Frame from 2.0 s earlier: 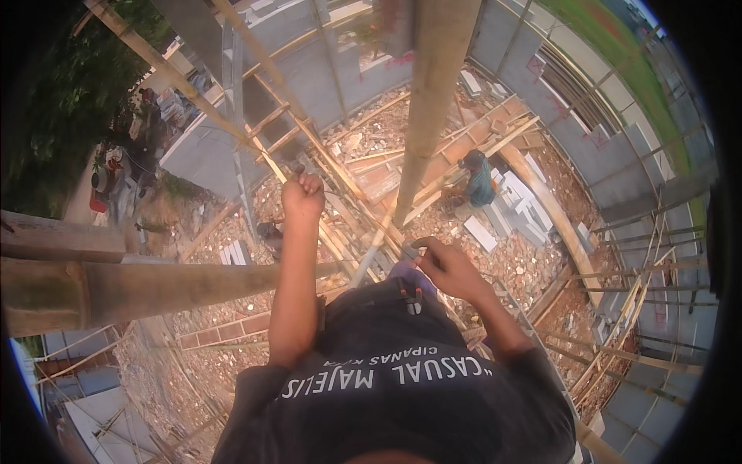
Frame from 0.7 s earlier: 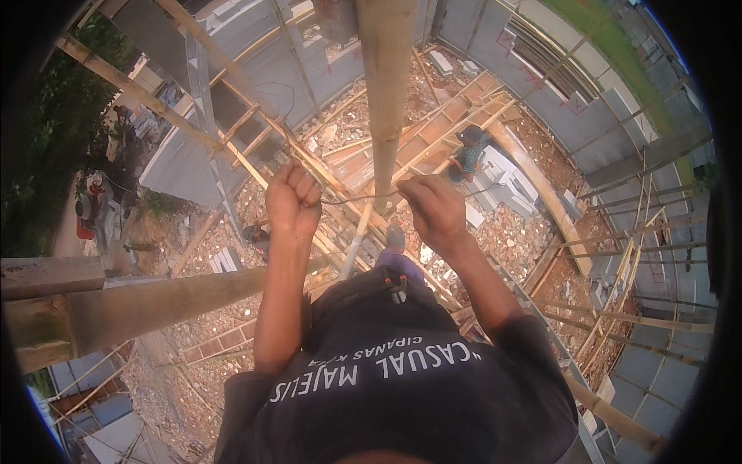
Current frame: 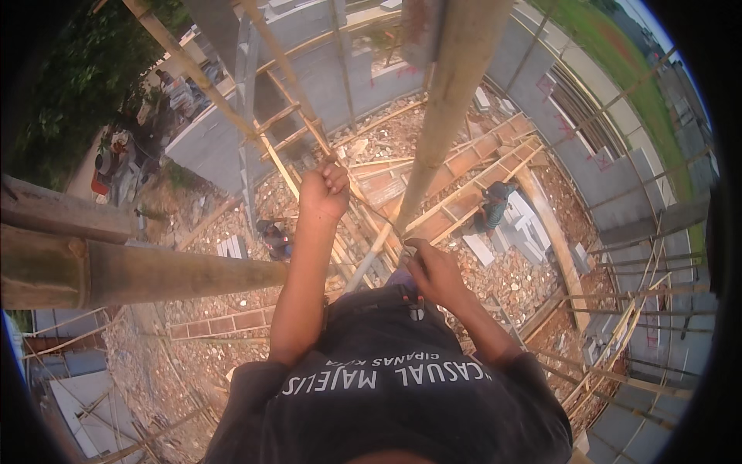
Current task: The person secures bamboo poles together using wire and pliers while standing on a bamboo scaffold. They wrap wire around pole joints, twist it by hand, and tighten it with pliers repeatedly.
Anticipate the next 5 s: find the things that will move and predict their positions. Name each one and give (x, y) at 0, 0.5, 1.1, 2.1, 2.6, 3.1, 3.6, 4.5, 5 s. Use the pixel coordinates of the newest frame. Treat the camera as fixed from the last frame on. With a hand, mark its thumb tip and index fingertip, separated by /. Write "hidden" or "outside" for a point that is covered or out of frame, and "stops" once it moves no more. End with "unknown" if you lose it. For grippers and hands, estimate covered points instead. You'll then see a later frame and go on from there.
thin dark tie wire: (357, 198) (364, 187) (358, 197) (320, 193) (325, 200) (350, 194) (354, 179) (330, 156) (339, 161)
left hand: (322, 160)/(333, 154) (322, 154)/(339, 149) (323, 151)/(333, 146) (284, 152)/(292, 147) (249, 142)/(254, 133) (254, 138)/(260, 131) (257, 145)/(264, 137) (281, 105)/(291, 103) (276, 120)/(283, 118)
right hand: (408, 262)/(410, 249) (411, 229)/(407, 219) (426, 214)/(421, 203) (375, 303)/(372, 298) (416, 245)/(409, 230) (450, 234)/(446, 216) (468, 200)/(470, 189) (415, 256)/(422, 255) (462, 198)/(461, 194)

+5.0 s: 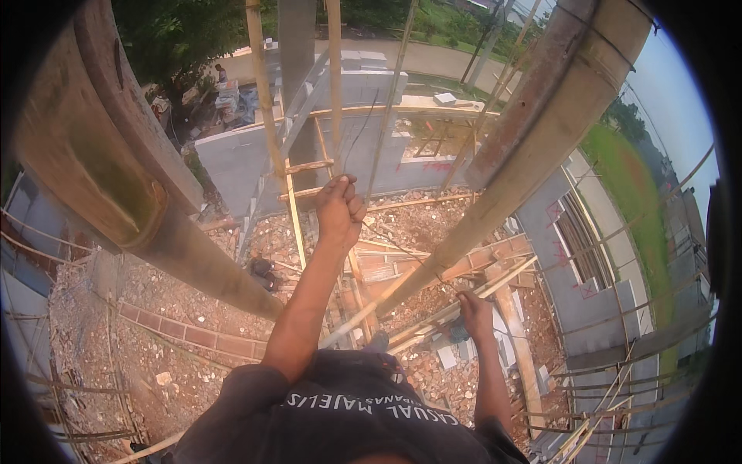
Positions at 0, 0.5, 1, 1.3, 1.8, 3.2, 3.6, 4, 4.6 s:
thin dark tie wire: (377, 234) (423, 269) (428, 280) (426, 259) (452, 256) (471, 108) (475, 113) (472, 113) (557, 177)
left hand: (345, 178)/(352, 179) (409, 262)/(416, 267) (425, 312)/(432, 305) (410, 244)/(420, 227) (450, 245)/(456, 234) (473, 113)/(475, 105) (445, 92)/(447, 91) (418, 91)/(422, 91) (471, 171)/(482, 165)
right hand: (461, 298)/(461, 295) (445, 289)/(441, 279) (432, 275)/(429, 262) (434, 281)/(431, 266) (442, 274)/(442, 264) (521, 135)/(515, 118) (517, 163)/(509, 152) (521, 208)/(516, 208) (571, 207)/(568, 209)

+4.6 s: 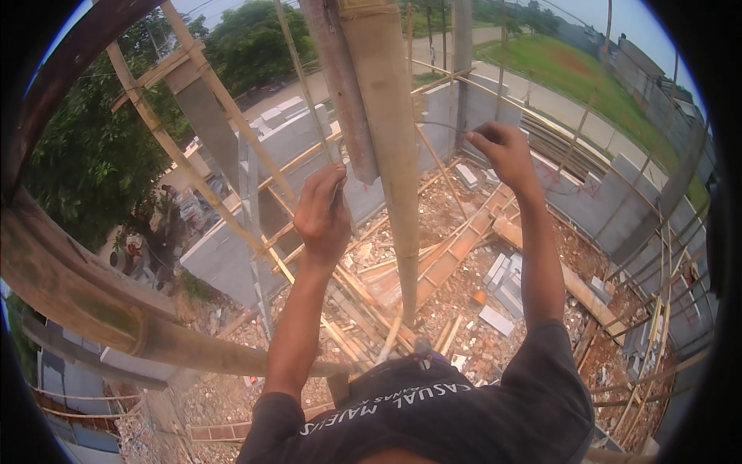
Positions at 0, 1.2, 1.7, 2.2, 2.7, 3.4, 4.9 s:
thin dark tie wire: (427, 124) (428, 143) (431, 150) (427, 129) (408, 148) (410, 154) (452, 152)
left hand: (337, 178)/(339, 169) (419, 160)/(421, 142) (400, 160)/(410, 142) (346, 158)/(343, 156) (380, 164)/(387, 144) (406, 162)/(402, 149) (413, 129)/(416, 125)
right hand: (470, 137)/(473, 139) (421, 198)/(422, 183) (441, 185)/(439, 180) (461, 198)/(458, 192) (389, 227)/(393, 209) (426, 162)/(423, 146) (409, 151)/(422, 149)

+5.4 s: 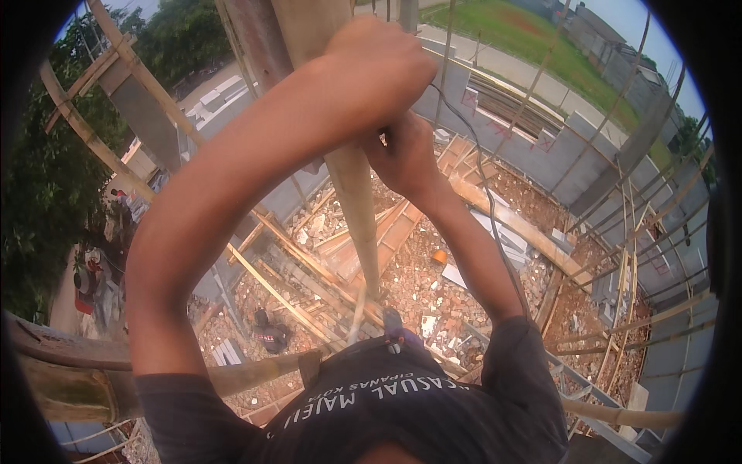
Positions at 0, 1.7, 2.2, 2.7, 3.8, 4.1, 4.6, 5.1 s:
thin dark tie wire: (450, 107) hidden hidden hidden (347, 129) (347, 129) (355, 125) (354, 123)
black pliers with orange bands: (394, 346) (394, 346) (384, 354) (389, 360) (400, 194) (409, 183) (418, 169) (421, 154)
left hand: (383, 92)/(385, 85) (417, 88)/(426, 69) unknown
right hand: (361, 122)/(367, 113) (416, 342)/(416, 339) (406, 361)/(388, 351) (412, 367)/(396, 357) (408, 173)/(406, 153) (429, 172)/(427, 141) (471, 184)/(460, 160) (475, 160)/(468, 140)

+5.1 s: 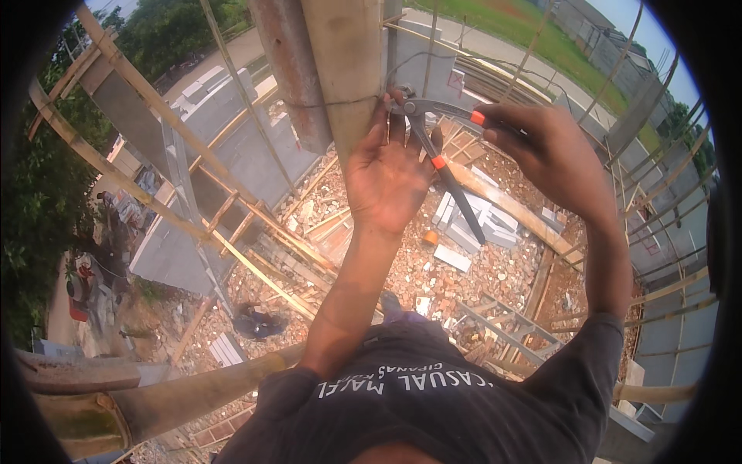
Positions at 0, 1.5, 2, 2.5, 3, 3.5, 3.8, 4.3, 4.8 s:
thin dark tie wire: (380, 97) (369, 98) stops
black pliers with orange bands: (444, 131) (436, 114) (437, 110) (442, 105) (444, 92) (451, 89) (449, 86) (450, 96) (453, 93)
left hand: (373, 127)/(385, 98) (379, 111)/(389, 88) (383, 107)/(390, 91) (383, 105)/(391, 89) (380, 107)/(383, 92) (381, 100)/(391, 91) (379, 102)/(384, 92) stops
right hand: (495, 138)/(486, 118) (502, 108)/(457, 75) (495, 154)/(465, 64) (504, 147)/(473, 73) (504, 116)/(460, 52) (500, 109)/(480, 50) (509, 108)/(474, 52) (504, 119)/(485, 72) (498, 116)/(478, 71)

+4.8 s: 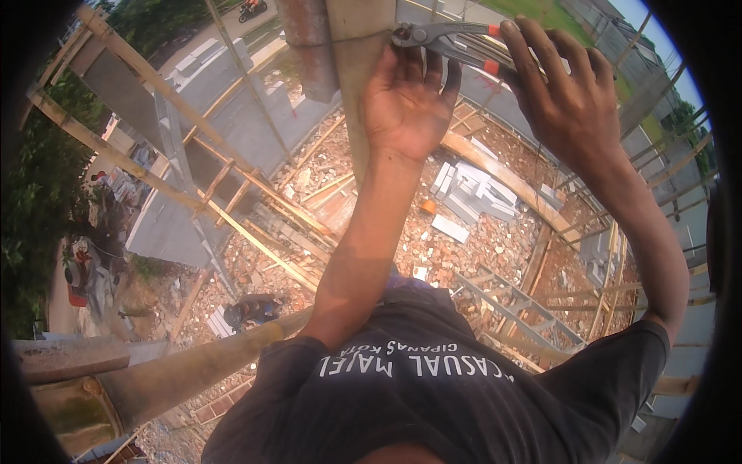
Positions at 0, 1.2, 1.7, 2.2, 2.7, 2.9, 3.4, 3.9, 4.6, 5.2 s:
thin dark tie wire: (392, 32) (396, 54) (395, 50) (398, 37) (396, 32) (396, 32) (402, 28) (400, 34) (401, 40) (411, 37)
black pliers with orange bands: (473, 46) (449, 88) (467, 77) (479, 61) (483, 51) (485, 54) (495, 37) (502, 31) (518, 5) outside
left hand: (389, 49)/(398, 40) (430, 92)/(425, 84) (377, 76)/(434, 69) (444, 25)/(463, 33) (451, 2)/(459, 26) (451, 1)/(461, 22) outside/(464, 6) (512, 47)/(509, 14) (504, 22)/outside (496, 8)/outside
right hand: (519, 74)/(502, 25) (456, 111)/(458, 122) (493, 126)/(505, 112) (519, 133)/(508, 65) (529, 100)/(522, 35) (537, 86)/(526, 36) (539, 38)/(540, 26) (532, 58)/(560, 61) outside outside

